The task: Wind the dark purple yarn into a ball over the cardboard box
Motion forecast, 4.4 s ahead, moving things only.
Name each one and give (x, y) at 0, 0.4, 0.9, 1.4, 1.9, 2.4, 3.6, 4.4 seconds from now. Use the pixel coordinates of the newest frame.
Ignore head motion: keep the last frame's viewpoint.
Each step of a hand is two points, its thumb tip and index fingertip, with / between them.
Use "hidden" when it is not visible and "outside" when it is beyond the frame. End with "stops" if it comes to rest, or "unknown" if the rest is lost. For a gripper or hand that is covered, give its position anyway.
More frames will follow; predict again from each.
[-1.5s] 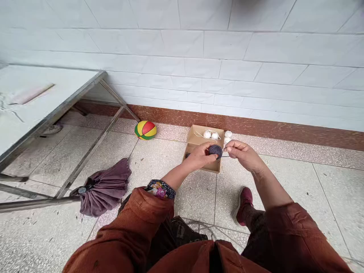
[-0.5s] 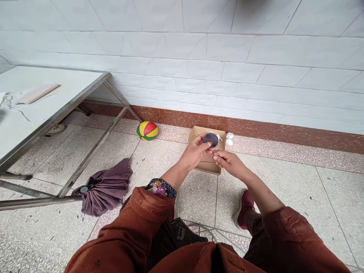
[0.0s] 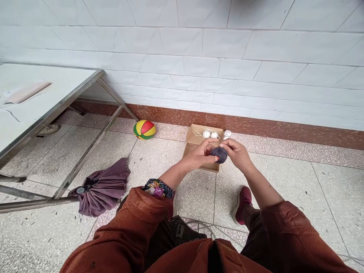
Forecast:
large dark purple yarn ball: (207, 142) (207, 145) (219, 155) (209, 148) (218, 149) (213, 152) (213, 146) (215, 147)
right hand: (220, 145)/(221, 149) (211, 159)/(213, 164) (219, 145)/(220, 150) (218, 153)/(217, 156) (217, 149)/(217, 153) (221, 146)/(220, 150) (214, 153)/(214, 155) (216, 150)/(216, 153)

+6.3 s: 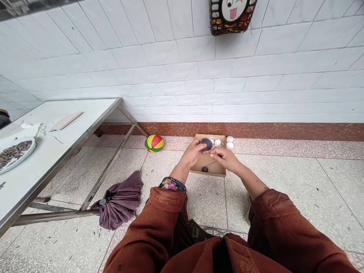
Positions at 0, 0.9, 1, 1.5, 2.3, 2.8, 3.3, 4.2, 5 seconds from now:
large dark purple yarn ball: (206, 144) (209, 150) (205, 148) (209, 160) (213, 157) (207, 149) (219, 161) (216, 154) (222, 157)
left hand: (208, 145)/(207, 141) (207, 151)/(211, 144) (205, 150)/(206, 144) (208, 162)/(209, 143) (213, 159)/(213, 146) (208, 150)/(208, 144) (217, 164)/(219, 143) (215, 155)/(218, 144) (223, 160)/(223, 148)
right hand: (211, 155)/(211, 157) (216, 151)/(215, 154) (213, 157)/(213, 158) (212, 147)/(213, 151) (214, 146)/(215, 149) (214, 159)/(216, 162) (218, 148)/(219, 151) (218, 148)/(219, 152) (223, 145)/(224, 149)

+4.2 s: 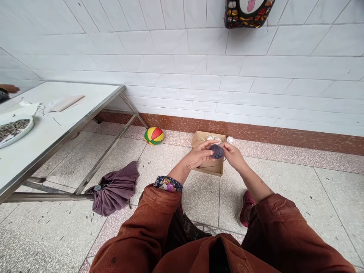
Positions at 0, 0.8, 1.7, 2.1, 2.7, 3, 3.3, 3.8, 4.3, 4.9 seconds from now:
large dark purple yarn ball: (216, 152) (222, 156) (219, 151) (216, 143) (219, 150) (215, 143) (214, 147) (216, 145) (220, 153) (212, 147)
left hand: (215, 152)/(219, 142) (223, 159)/(223, 147) (223, 153)/(221, 147) (216, 144)/(217, 140) (219, 153)/(220, 140) (216, 144)/(217, 139) (216, 150)/(217, 144) (216, 146)/(217, 139) (220, 155)/(221, 142) (215, 151)/(212, 138)

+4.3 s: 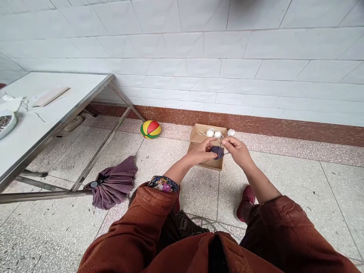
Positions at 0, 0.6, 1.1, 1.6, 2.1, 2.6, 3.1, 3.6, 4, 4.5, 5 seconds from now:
large dark purple yarn ball: (217, 152) (209, 145) (217, 148) (210, 148) (214, 145) (215, 153) (207, 142) (219, 156) (208, 145) (217, 152) (214, 144)
left hand: (217, 155)/(218, 139) (212, 149)/(209, 134) (217, 149)/(218, 135) (213, 152)/(211, 135) (214, 148)/(216, 138) (216, 156)/(217, 146) (210, 145)/(210, 138) (219, 160)/(223, 141) (212, 148)/(213, 141) (220, 152)/(223, 145) (214, 148)/(218, 138)
right hand: (222, 142)/(221, 146) (215, 153)/(213, 156) (218, 146)/(217, 149) (215, 151)/(213, 154) (215, 151)/(213, 153) (218, 146)/(219, 149) (210, 156)/(210, 161) (222, 142)/(221, 146) (210, 157)/(210, 161) (220, 143)/(220, 146) (219, 144)/(218, 148)

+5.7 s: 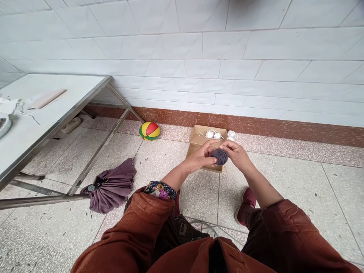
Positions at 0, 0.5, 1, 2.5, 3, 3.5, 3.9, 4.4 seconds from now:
large dark purple yarn ball: (219, 156) (211, 148) (218, 150) (215, 145) (222, 157) (211, 143) (215, 150) (217, 147)
left hand: (218, 161)/(221, 143) (214, 154)/(212, 141) (217, 158)/(222, 145) (219, 148)/(218, 140) (222, 164)/(225, 144) (215, 148)/(213, 138) (218, 155)/(220, 144) (218, 150)/(220, 140)
right hand: (220, 147)/(221, 150) (216, 156)/(215, 159) (222, 147)/(223, 152) (221, 153)/(221, 157) (223, 149)/(222, 151) (216, 154)/(217, 159) (223, 147)/(222, 149) (219, 148)/(219, 151)

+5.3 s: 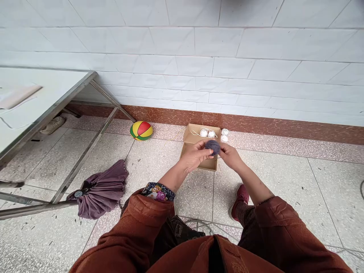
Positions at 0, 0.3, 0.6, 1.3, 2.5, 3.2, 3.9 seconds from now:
large dark purple yarn ball: (212, 148) (205, 146) (218, 160) (211, 153) (212, 148) (216, 154) (204, 138)
left hand: (213, 152)/(214, 142) (211, 151)/(209, 141) (219, 165)/(220, 142) (215, 157)/(212, 140) (212, 146)/(214, 138) (217, 157)/(217, 140) (208, 144)/(206, 134)
right hand: (214, 149)/(215, 153) (211, 156)/(211, 158) (219, 144)/(219, 147) (216, 149)/(215, 152) (217, 151)/(216, 156) (218, 146)/(219, 149) (215, 143)/(214, 146)

